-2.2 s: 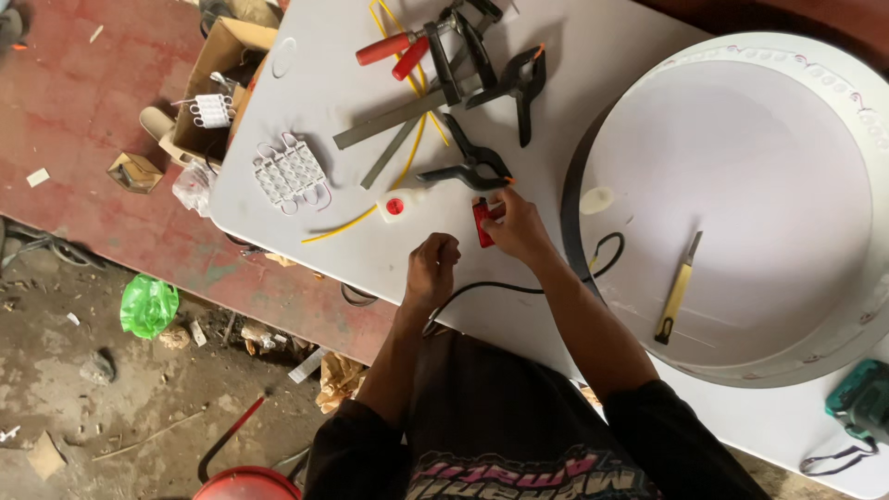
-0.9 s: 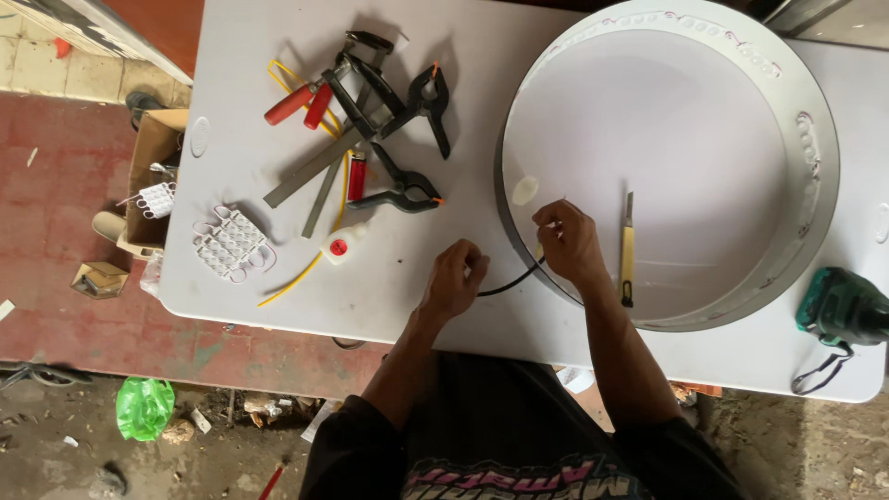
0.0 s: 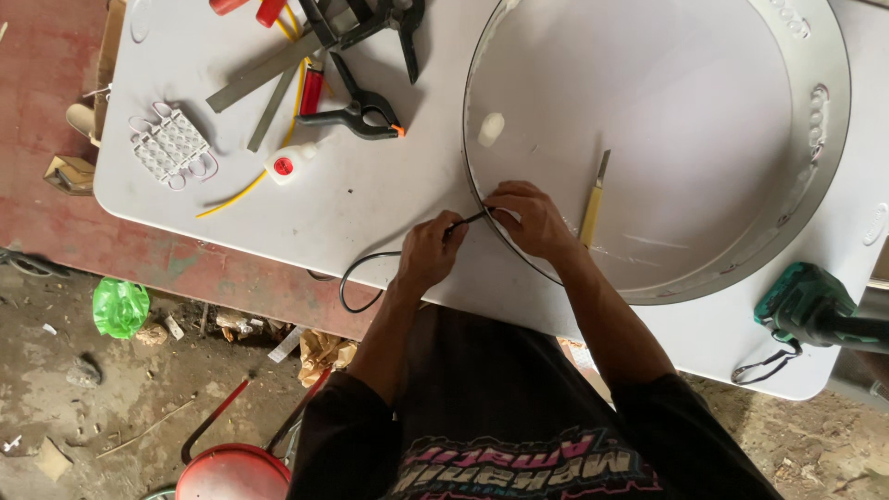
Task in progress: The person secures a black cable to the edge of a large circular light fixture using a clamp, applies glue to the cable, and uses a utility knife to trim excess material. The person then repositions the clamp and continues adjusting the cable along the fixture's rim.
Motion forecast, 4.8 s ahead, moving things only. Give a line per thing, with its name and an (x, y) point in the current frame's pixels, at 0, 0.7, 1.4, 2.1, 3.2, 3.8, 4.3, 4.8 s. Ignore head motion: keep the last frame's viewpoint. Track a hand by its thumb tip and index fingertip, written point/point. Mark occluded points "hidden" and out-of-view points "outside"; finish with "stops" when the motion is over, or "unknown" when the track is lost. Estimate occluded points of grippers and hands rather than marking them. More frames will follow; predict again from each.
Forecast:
black cable: (463, 222) (408, 198) (416, 197) (413, 199) (406, 195) stops
large circular light fixture: (656, 122) (586, 124) stops
left hand: (467, 223)/(460, 225) (379, 198)/(386, 182) (384, 187)/(390, 188) (385, 182)/(387, 196) (394, 185)/(397, 192) (395, 185)/(397, 194) stops
right hand: (494, 209)/(483, 201) (409, 183)/(409, 169) (429, 182)/(425, 166) (411, 186)/(408, 171) (416, 183)/(407, 178) (391, 210)/(406, 183) (402, 219)/(402, 179) (410, 213)/(407, 178)

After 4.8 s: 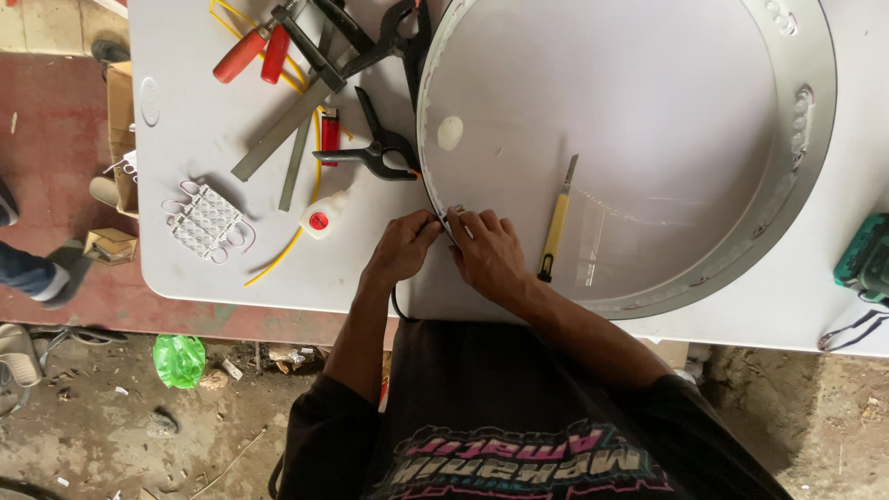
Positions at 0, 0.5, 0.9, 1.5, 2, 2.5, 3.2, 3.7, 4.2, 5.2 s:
black spring clamp with orange tips: (382, 153) (382, 153) (382, 153) (382, 153) (375, 154) (374, 155) (511, 200) (500, 257) (503, 234) (522, 240)
black cable: (436, 222) (437, 222) (437, 219) (410, 247) (412, 253) (403, 258) (429, 226) stops
left hand: (434, 220)/(437, 236) (435, 220)/(438, 236) (438, 219)/(437, 234) (369, 179)/(351, 137) (360, 184)/(347, 158) (348, 175)/(342, 173) (440, 248)/(425, 227) (437, 224)/(438, 226) (434, 226)/(437, 232) (433, 228)/(435, 234)
right hand: (454, 247)/(446, 213) (453, 244)/(447, 212) (456, 244)/(440, 216) (451, 246)/(445, 211) (446, 247)/(445, 211) (417, 226)/(432, 158) (504, 260)/(553, 121) (471, 253)/(488, 184) (485, 272)/(496, 243) (548, 250)/(527, 172)

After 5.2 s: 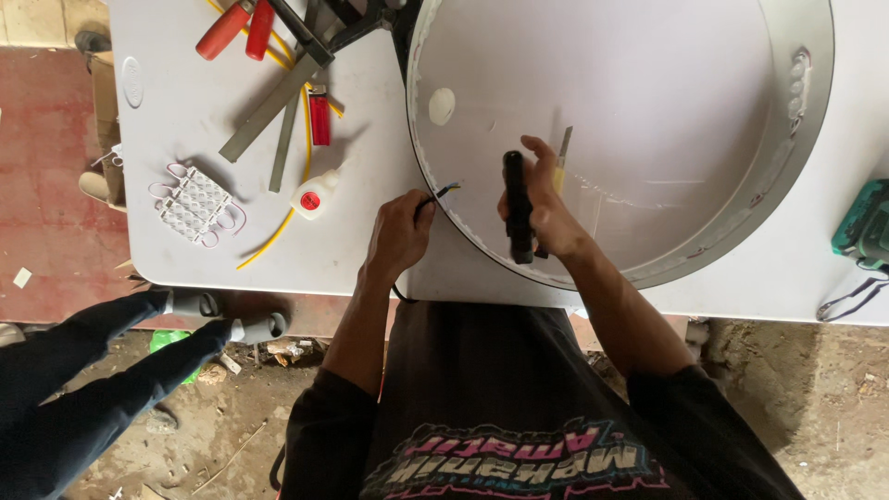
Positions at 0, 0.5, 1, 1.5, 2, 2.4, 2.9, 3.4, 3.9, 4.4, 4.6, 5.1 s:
black spring clamp with orange tips: (518, 211) (465, 230) (476, 204) (456, 218) (441, 222) (436, 219) (424, 225) (427, 218) (433, 216) (440, 215) (439, 214) (427, 214)
black cable: (429, 200) (426, 203) (427, 197) (424, 198) (421, 197) (422, 197) (417, 196) (381, 270) stops
right hand: (545, 216)/(523, 142) (448, 304)/(449, 186) (474, 288)/(543, 131) (442, 288)/(503, 213) (420, 285)/(474, 227) (409, 282)/(460, 229) (386, 295)/(415, 257) (388, 289)/(444, 225) (383, 295)/(476, 225) (394, 294)/(487, 196) (393, 297)/(488, 194) (378, 283)/(458, 225)

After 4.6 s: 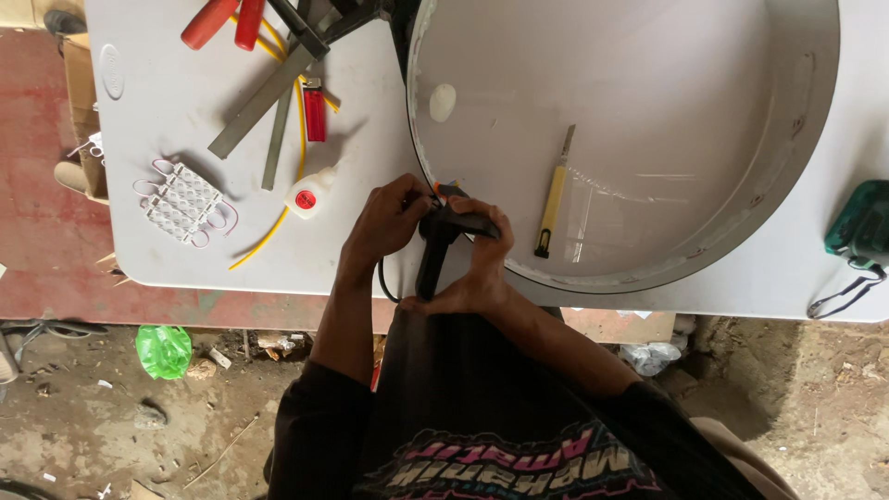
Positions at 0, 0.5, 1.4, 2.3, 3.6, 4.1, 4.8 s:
black cable: (382, 279) (382, 279) (379, 271) (385, 276) (380, 259) (380, 259) (376, 266)
small plain white glue bottle: (442, 101) (442, 101) (442, 101) (442, 101) (442, 101) (444, 119) (480, 132)
left hand: (426, 198)/(428, 200) (429, 197)/(427, 204) (431, 197)/(426, 202) (428, 191)/(423, 189) (396, 177)/(405, 184) (384, 158)/(391, 154) (418, 177)/(420, 168)
right hand: (395, 309)/(494, 206) (382, 299)/(465, 242) (396, 289)/(495, 207) (426, 227)/(450, 186) (470, 147)/(478, 98) (435, 129)/(437, 104) (496, 116)/(479, 119)

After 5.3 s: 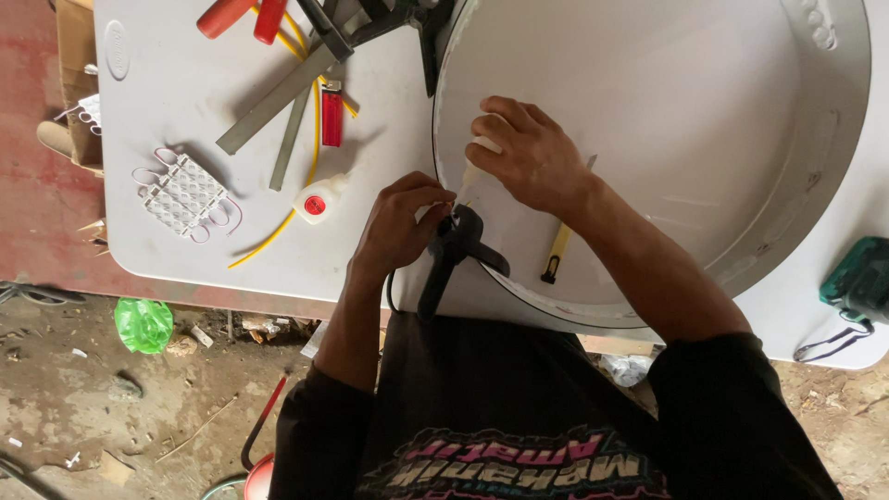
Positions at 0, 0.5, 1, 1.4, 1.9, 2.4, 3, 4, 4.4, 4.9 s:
black cable: (390, 287) (387, 287) (517, 313) stops
small plain white glue bottle: (481, 156) (463, 154) (526, 176) (546, 202) (519, 230) (508, 248) (511, 257) stops
left hand: (449, 202)/(455, 197) (447, 208)/(452, 206) (481, 273)/(477, 208) (462, 249)/(470, 212) (466, 256)/(466, 199) (538, 310)/(534, 263) (520, 307)/(518, 258) (508, 305)/(509, 257) (502, 304)/(499, 259) (494, 298)/(490, 256)
right hand: (483, 140)/(476, 152) (462, 157)/(457, 160) (544, 173)/(532, 167) (556, 205)/(546, 187) (532, 239)/(529, 222) (518, 257)/(522, 244) (509, 271)/(516, 252) (502, 274)/(515, 257) (512, 271)/(527, 254) (506, 268)/(519, 253)

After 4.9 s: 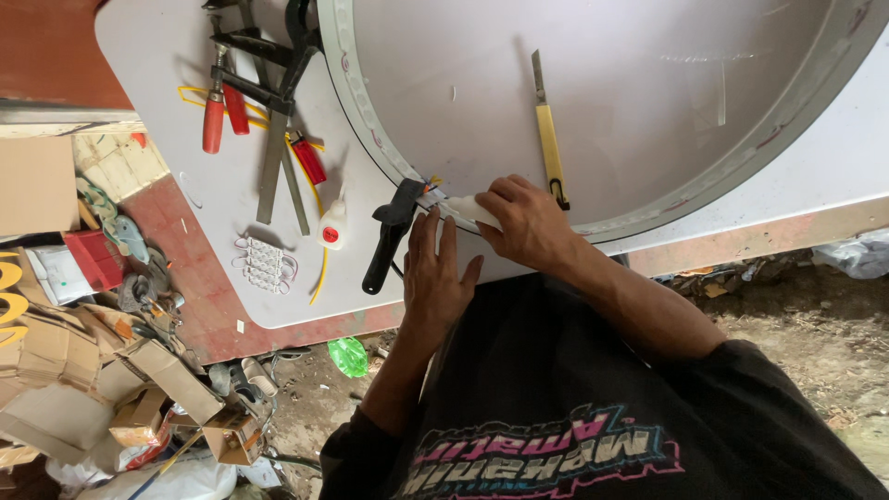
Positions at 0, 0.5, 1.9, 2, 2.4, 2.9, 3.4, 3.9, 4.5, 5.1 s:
small plain white glue bottle: (471, 210) (480, 205) (459, 124) (459, 124) (460, 132) (461, 73) (456, 67) stops
yellow utility knife: (547, 133) (547, 133) (547, 133) (547, 133) (547, 133) (547, 133) (549, 153) (491, 137) stops
left hand: (480, 254)/(451, 217) (477, 258)/(452, 221) (373, 165)/(381, 149) (386, 170)/(395, 149) (393, 196)/(412, 173) (395, 166)/(404, 140) (387, 156)/(393, 130) (402, 195)/(396, 164) (371, 162)/(382, 148) (374, 165)/(384, 152)
right hand: (476, 221)/(478, 201) (491, 217)/(484, 196) (467, 202)/(449, 166) (471, 199)/(437, 158) (472, 164)/(470, 117) (475, 105)/(489, 52) (524, 164)/(506, 155) (482, 157)/(473, 161) stops

